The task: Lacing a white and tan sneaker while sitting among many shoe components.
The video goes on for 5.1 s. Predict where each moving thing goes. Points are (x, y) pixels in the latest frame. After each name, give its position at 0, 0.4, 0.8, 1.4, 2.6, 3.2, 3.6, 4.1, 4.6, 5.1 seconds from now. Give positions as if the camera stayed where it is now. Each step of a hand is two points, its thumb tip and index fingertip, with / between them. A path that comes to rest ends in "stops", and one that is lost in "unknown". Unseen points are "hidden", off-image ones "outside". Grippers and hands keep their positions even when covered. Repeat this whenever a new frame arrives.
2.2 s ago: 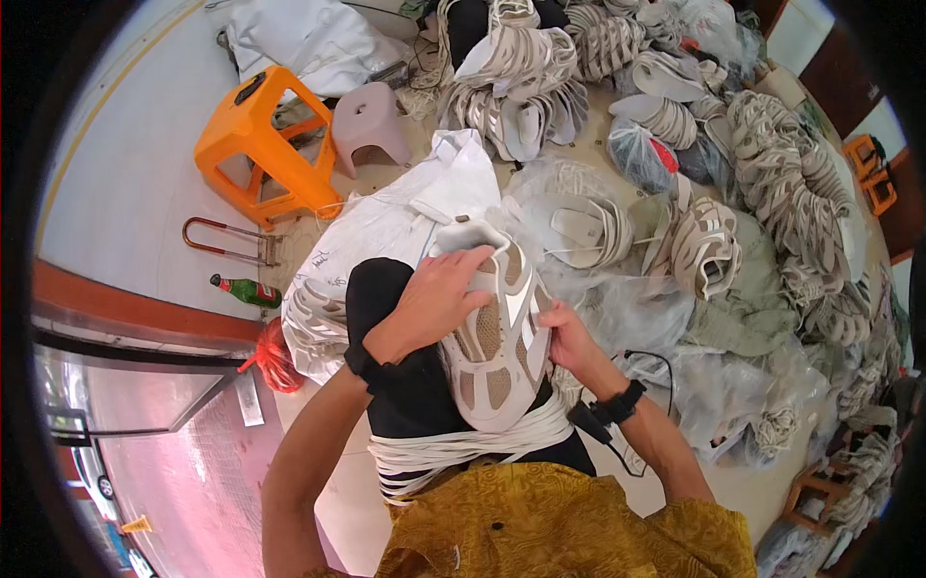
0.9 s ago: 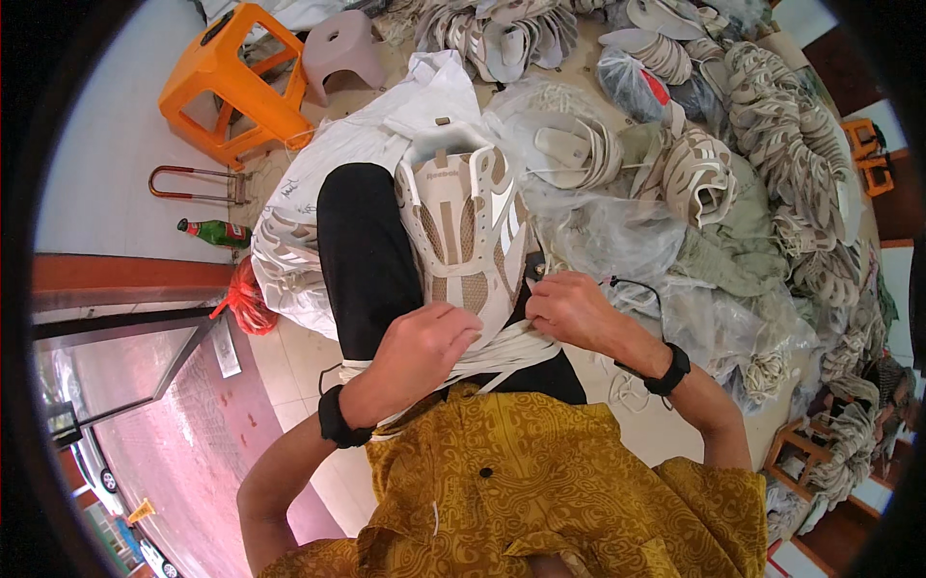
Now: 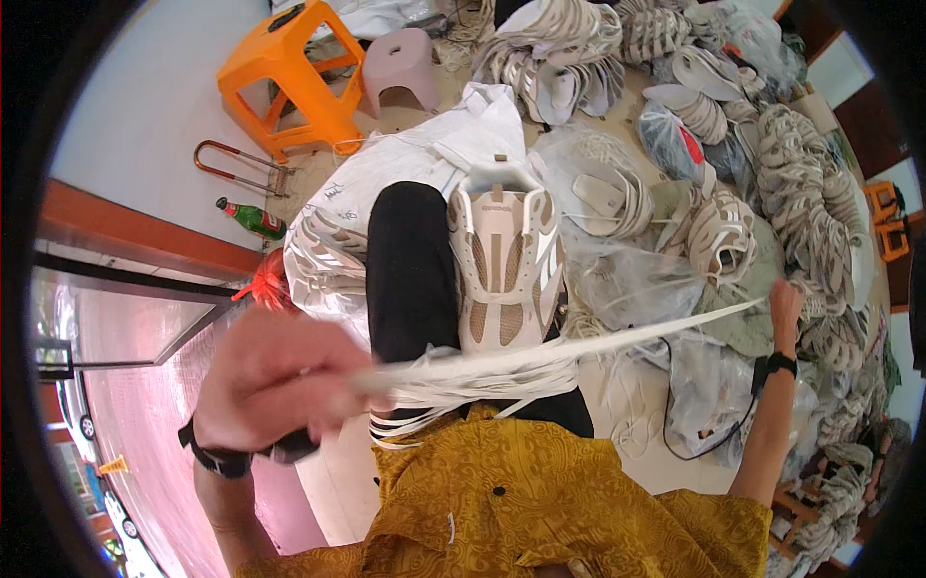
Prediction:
flat off-white shoelace: (579, 347) (549, 256) (516, 267) (510, 293) (515, 317) (512, 292) (513, 287) (513, 290) (515, 286) (516, 294)
left hand: (361, 396)/(372, 395) (283, 212)/(292, 215) (502, 268)/(517, 273) (496, 300)/(510, 302) (495, 344)/(498, 319) (501, 315)/(501, 301) (486, 306)/(493, 298) (487, 318)/(496, 306) (491, 321)/(499, 303) (491, 328)/(501, 308)
right hand: (777, 288)/(779, 291) (791, 307)/(793, 310) (509, 296)/(484, 265) (531, 291)/(524, 253) (529, 314)/(531, 308) (534, 287)/(540, 288) (533, 288)/(539, 289) (522, 287)/(527, 285) (527, 283)/(531, 281) (520, 288)/(520, 289)

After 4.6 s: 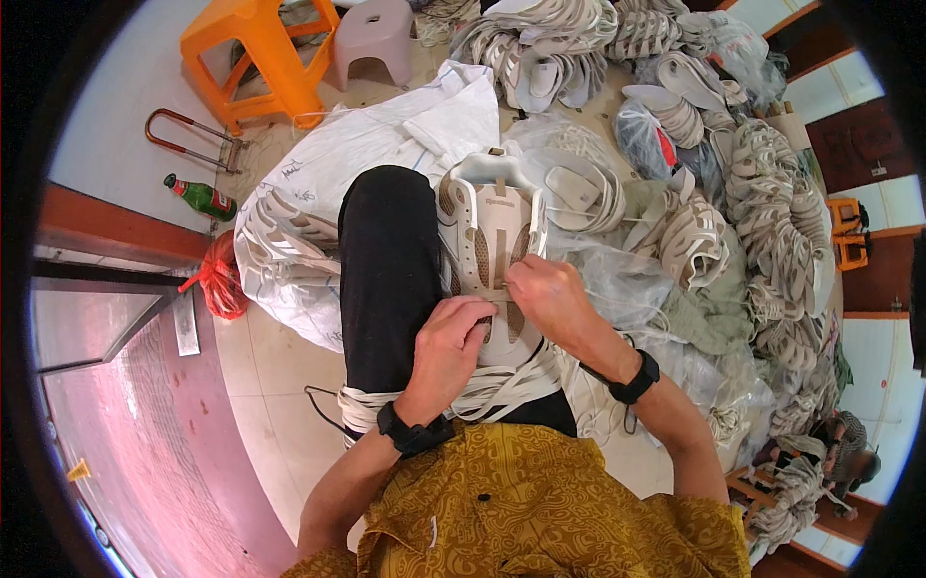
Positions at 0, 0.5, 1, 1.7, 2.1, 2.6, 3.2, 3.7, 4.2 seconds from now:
flat off-white shoelace: (503, 288) (504, 297) (506, 284) (502, 286) (485, 288) (486, 279) (471, 284) (488, 277) (445, 271)
left hand: (479, 327)/(491, 308) (480, 334)/(493, 313) (483, 339)/(496, 315) (480, 341)/(494, 319) (462, 307)/(470, 282) (477, 287)/(466, 281) (456, 281)/(439, 283) (463, 290)/(460, 269) (155, 201)/(174, 175)
right hand: (516, 285)/(521, 284) (510, 290)/(508, 290) (523, 283)/(520, 283) (514, 274)/(513, 276) (502, 289)/(502, 279) (494, 286)/(495, 274) (490, 280)/(492, 274) (482, 301)/(483, 291) (546, 324)/(545, 275)

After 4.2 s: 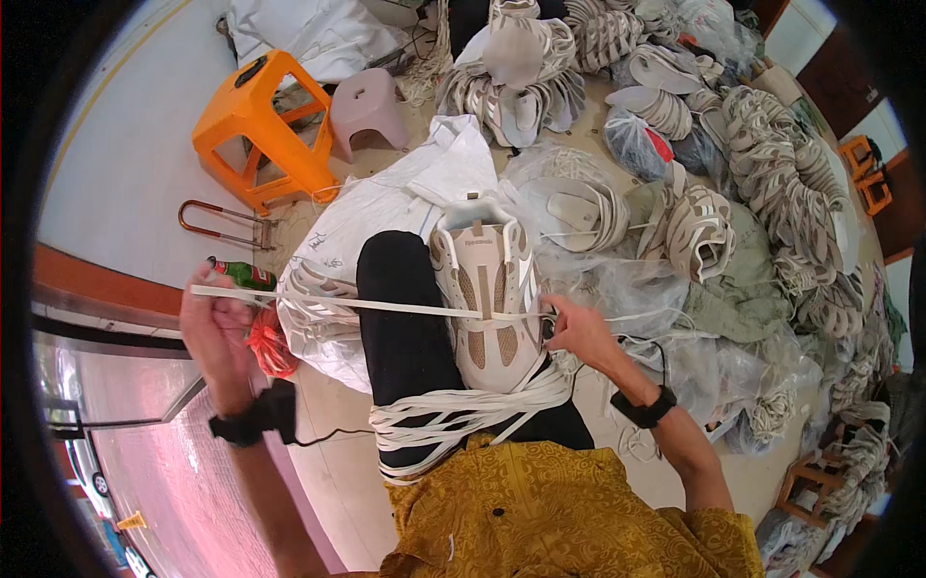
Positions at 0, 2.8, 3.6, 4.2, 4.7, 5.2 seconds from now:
white and tan sneaker upper: (488, 296) (488, 296) (486, 291) (485, 289) (481, 282) (480, 276)
flat off-white shoelace: (434, 311) (428, 407) (469, 328) (478, 326) (473, 322) (466, 325)
left hand: (202, 283)/(214, 263) (89, 308)/(106, 289) (455, 320)/(454, 314) (463, 330)/(463, 328) (460, 322)/(458, 305) (456, 331)/(448, 322)
right hand: (548, 344)/(542, 298) (888, 146)/(881, 140) (495, 337)/(481, 312) (490, 336)/(475, 313) (484, 311)/(481, 310) (466, 307)/(460, 300)

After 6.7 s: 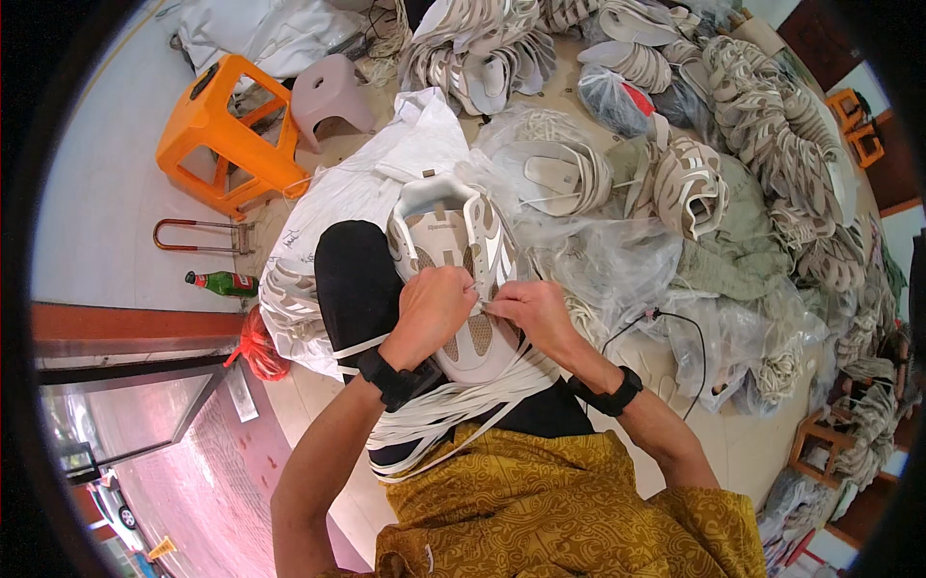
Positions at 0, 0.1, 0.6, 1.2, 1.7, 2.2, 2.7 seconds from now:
flat off-white shoelace: (480, 305) (481, 306) (483, 304) (478, 302) (478, 303) (459, 290) (460, 289)
left hand: (469, 291)/(462, 296) (469, 291)/(463, 293) (473, 291)/(472, 289) (471, 296)/(468, 295) (466, 286)/(462, 288) (450, 277)/(459, 268) (452, 270)/(456, 265)
right hand: (494, 309)/(499, 309) (493, 307)/(498, 306) (494, 308)/(502, 303) (501, 309)/(503, 296) (492, 306)/(499, 291) (464, 285)/(472, 281) (465, 285)/(473, 279)

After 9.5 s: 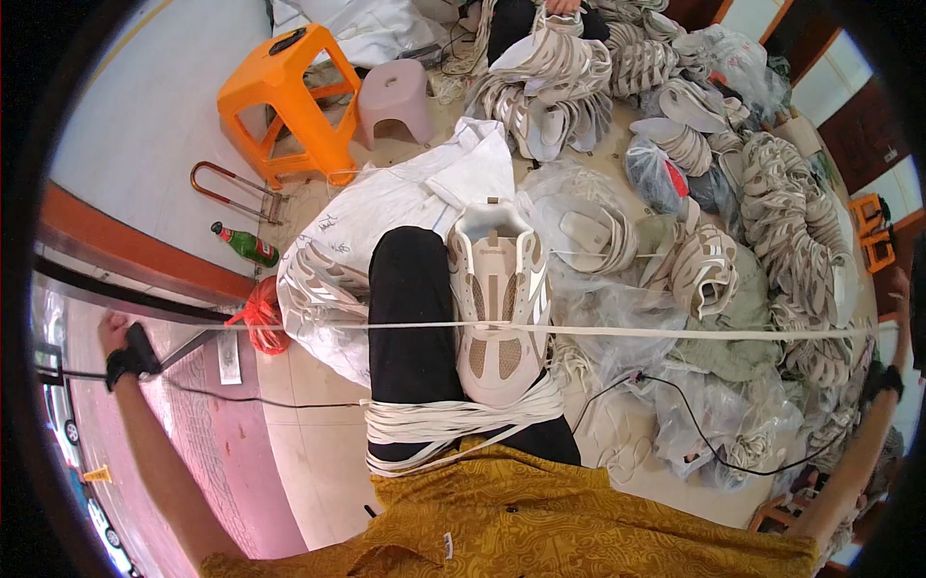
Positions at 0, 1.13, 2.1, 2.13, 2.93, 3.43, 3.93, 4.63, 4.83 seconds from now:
flat off-white shoelace: (499, 325) (481, 325) (477, 331) (477, 331) (483, 335) (483, 341) (493, 338) (509, 336) (509, 336)
left hand: (120, 320)/(117, 307) (409, 307)/(412, 306) (461, 322)/(458, 320) (462, 324)/(459, 322) (465, 319)/(456, 312) (461, 329)/(448, 336) (466, 320)/(460, 320) (502, 301)/(496, 305) (504, 303)/(501, 308)
right hand: (866, 299)/(863, 294) (524, 328)/(516, 323) (490, 343)/(487, 336) (490, 342)/(487, 335) (494, 346)/(489, 336) (504, 337)/(503, 330) (510, 336)/(508, 328) (523, 319)/(530, 318) (524, 320)/(532, 321)

